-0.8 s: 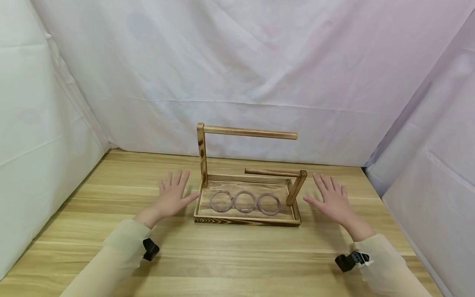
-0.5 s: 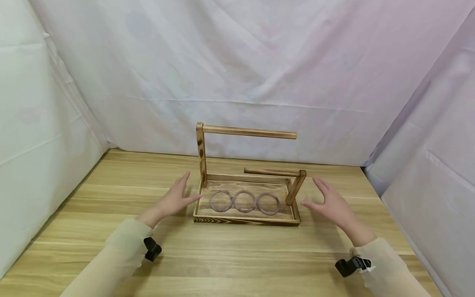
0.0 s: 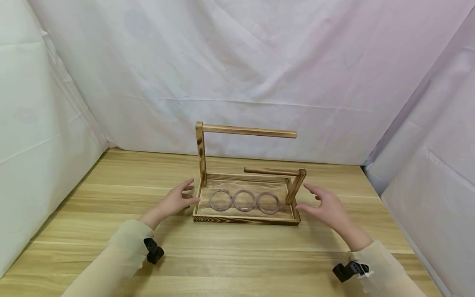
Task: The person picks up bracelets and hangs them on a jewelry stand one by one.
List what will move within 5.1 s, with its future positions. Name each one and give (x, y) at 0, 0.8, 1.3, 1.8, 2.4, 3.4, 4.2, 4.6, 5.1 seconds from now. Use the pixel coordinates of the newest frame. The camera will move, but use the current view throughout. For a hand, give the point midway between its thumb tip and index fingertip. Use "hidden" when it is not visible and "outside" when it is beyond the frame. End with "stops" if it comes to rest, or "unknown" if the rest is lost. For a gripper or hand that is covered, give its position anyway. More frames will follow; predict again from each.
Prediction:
right hand: (302, 196) (289, 203) (279, 202) (273, 200) (266, 200) (261, 203) (264, 201) (266, 200) (270, 199)

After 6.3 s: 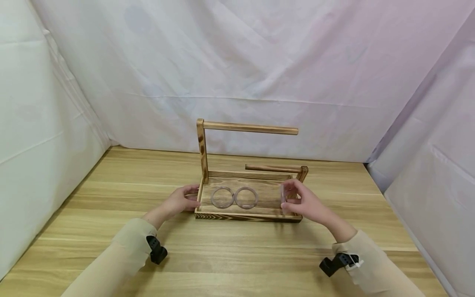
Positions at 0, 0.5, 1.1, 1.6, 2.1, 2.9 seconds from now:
pale purple bangle bracelet: (284, 198) (287, 194) (292, 185) (295, 176) (300, 163) (305, 149)
right hand: (283, 195) (287, 191) (292, 181) (296, 172) (302, 159) (307, 143)

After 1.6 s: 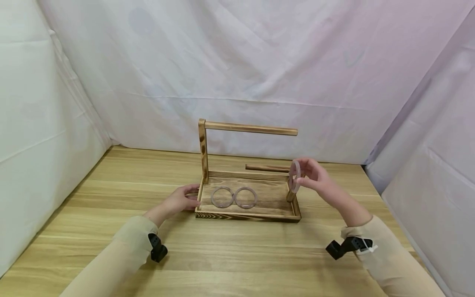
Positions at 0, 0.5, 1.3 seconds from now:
pale purple bangle bracelet: (295, 176) (299, 163) (304, 150)
right hand: (295, 172) (301, 159) (306, 143)

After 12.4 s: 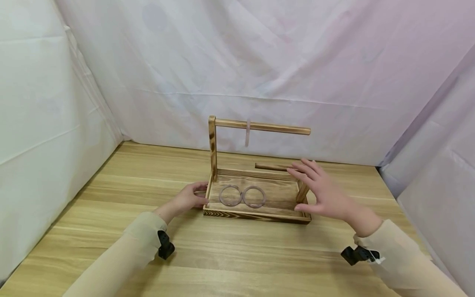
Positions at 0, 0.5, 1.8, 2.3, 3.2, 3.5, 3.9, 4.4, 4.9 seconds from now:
right hand: (291, 189) (283, 197) (258, 194) (251, 194) (246, 197) (246, 197) (246, 197) (250, 196) (253, 199)

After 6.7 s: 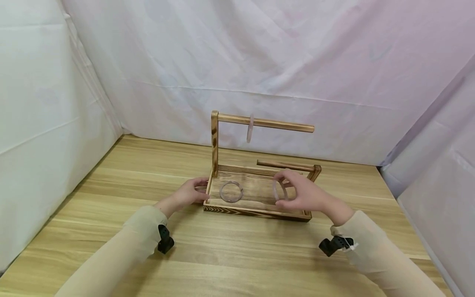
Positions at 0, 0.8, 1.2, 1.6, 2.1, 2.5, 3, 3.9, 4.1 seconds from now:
pale purple bangle bracelet: (280, 191) (290, 184) (295, 178) (302, 170) (309, 161) (313, 157) (314, 154) (317, 142) (317, 139)
right hand: (275, 192) (288, 183) (294, 175) (300, 166) (310, 156) (314, 151) (317, 149) (320, 137) (319, 132)

